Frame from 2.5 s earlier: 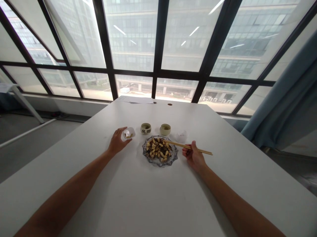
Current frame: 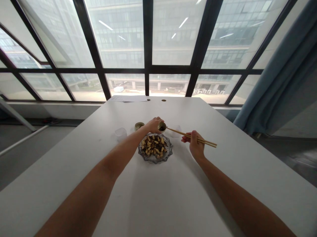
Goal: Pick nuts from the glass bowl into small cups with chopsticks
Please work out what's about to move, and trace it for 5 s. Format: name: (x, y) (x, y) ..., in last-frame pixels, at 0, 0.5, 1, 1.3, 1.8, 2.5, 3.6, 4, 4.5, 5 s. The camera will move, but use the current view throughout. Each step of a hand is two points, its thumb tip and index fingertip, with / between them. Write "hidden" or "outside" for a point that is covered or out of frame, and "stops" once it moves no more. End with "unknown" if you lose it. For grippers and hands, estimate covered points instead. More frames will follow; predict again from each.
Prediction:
pair of wooden chopsticks: (191, 137) (179, 133) (184, 137) (179, 135) (185, 134) (181, 137) (179, 138) (184, 135) (176, 138) (183, 134)
left hand: (161, 133)/(164, 123) (162, 133)/(164, 123) (161, 129)/(160, 119) (143, 124)/(141, 118) (121, 132)/(117, 129) (126, 137)/(118, 129) (127, 136)/(120, 130) stops
right hand: (194, 131)/(187, 135) (171, 130)/(172, 133) (176, 128)/(178, 141) (174, 127)/(174, 137) (181, 125)/(179, 136) (177, 129)/(174, 138) (173, 131)/(172, 140) (174, 130)/(176, 139) (167, 134)/(171, 143) (178, 126)/(176, 135)

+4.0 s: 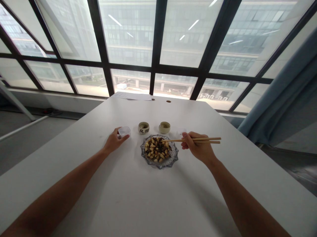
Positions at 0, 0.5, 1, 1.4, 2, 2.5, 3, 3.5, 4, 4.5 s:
pair of wooden chopsticks: (192, 140) (183, 143) (191, 139) (188, 139) (188, 142) (186, 144) (183, 143) (184, 144) (187, 148) (187, 148)
right hand: (182, 134)/(182, 143) (174, 137)/(176, 147) (186, 130)/(182, 139) (185, 131)/(181, 139) (180, 136)/(179, 146) (180, 136)/(179, 147) (179, 135)/(177, 145) (187, 137)/(184, 143) (187, 140)/(181, 146) (186, 140)/(181, 146)

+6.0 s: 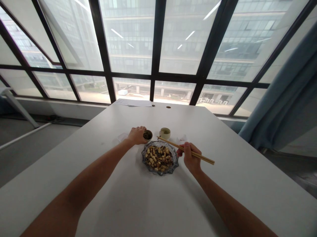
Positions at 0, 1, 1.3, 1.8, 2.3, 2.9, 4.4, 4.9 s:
left hand: (147, 141)/(146, 131) (143, 135)/(139, 127) (128, 140)/(123, 132) (128, 143)/(120, 133) stops
right hand: (185, 143)/(179, 148) (175, 138)/(176, 149) (180, 139)/(180, 151) (186, 137)/(182, 148) (176, 149)/(182, 159) (181, 143)/(183, 157) (185, 139)/(183, 151) (176, 147)/(180, 160)

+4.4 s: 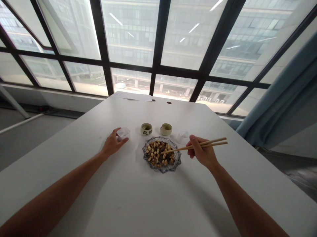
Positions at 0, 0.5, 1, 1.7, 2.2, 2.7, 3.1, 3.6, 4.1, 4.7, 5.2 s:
pair of wooden chopsticks: (196, 146) (191, 151) (190, 152) (181, 153) (194, 154) (190, 154) (194, 151) (191, 149) (192, 152) stops
left hand: (127, 138)/(120, 128) (127, 138)/(120, 128) (127, 138)/(120, 128) (129, 137)/(122, 127) (130, 139)/(123, 128) (129, 141)/(123, 130) (129, 141)/(123, 130) (130, 141)/(124, 129) (130, 142)/(125, 131) stops
right hand: (190, 135)/(187, 148) (181, 144)/(184, 157) (181, 143)/(183, 157) (172, 143)/(178, 156) (190, 143)/(187, 154) (182, 144)/(184, 157) (196, 140)/(189, 150) (199, 140)/(191, 147) (196, 145)/(188, 150) (197, 145)/(189, 150) (197, 143)/(190, 151)

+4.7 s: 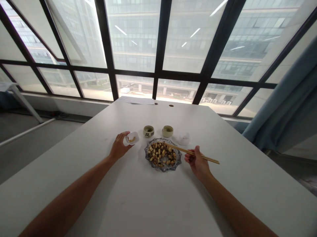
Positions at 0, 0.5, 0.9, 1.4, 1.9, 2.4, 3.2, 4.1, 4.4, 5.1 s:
pair of wooden chopsticks: (192, 153) (192, 153) (193, 154) (192, 154) (192, 153) (192, 154) (180, 142) (189, 145) (190, 153) (183, 152)
left hand: (133, 143)/(130, 133) (133, 143)/(130, 134) (132, 141)/(126, 135) (131, 140)/(124, 134) (131, 135)/(122, 126) (152, 134)/(146, 123) (152, 138)/(151, 128) (147, 132)/(145, 125) (131, 136)/(127, 128) (131, 139)/(124, 130)
right hand: (197, 146)/(190, 151) (198, 144)/(191, 152) (197, 145)/(190, 152) (198, 145)/(191, 152) (198, 145)/(191, 152) (198, 146)/(189, 152) (178, 135)/(174, 140) (183, 138)/(181, 146) (184, 141)/(183, 154) (176, 146)/(180, 154)

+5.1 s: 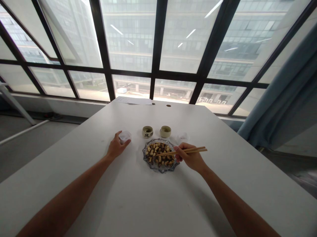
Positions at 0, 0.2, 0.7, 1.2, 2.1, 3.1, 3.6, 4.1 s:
pair of wooden chopsticks: (181, 152) (187, 148) (181, 155) (177, 159) (185, 153) (185, 148) (186, 148) (188, 155)
right hand: (174, 146)/(178, 154) (178, 143)/(182, 150) (174, 148)/(176, 157) (169, 154)/(172, 163) (178, 145)/(179, 156) (183, 140)/(183, 149) (188, 140)/(186, 148) (186, 148)/(184, 155)

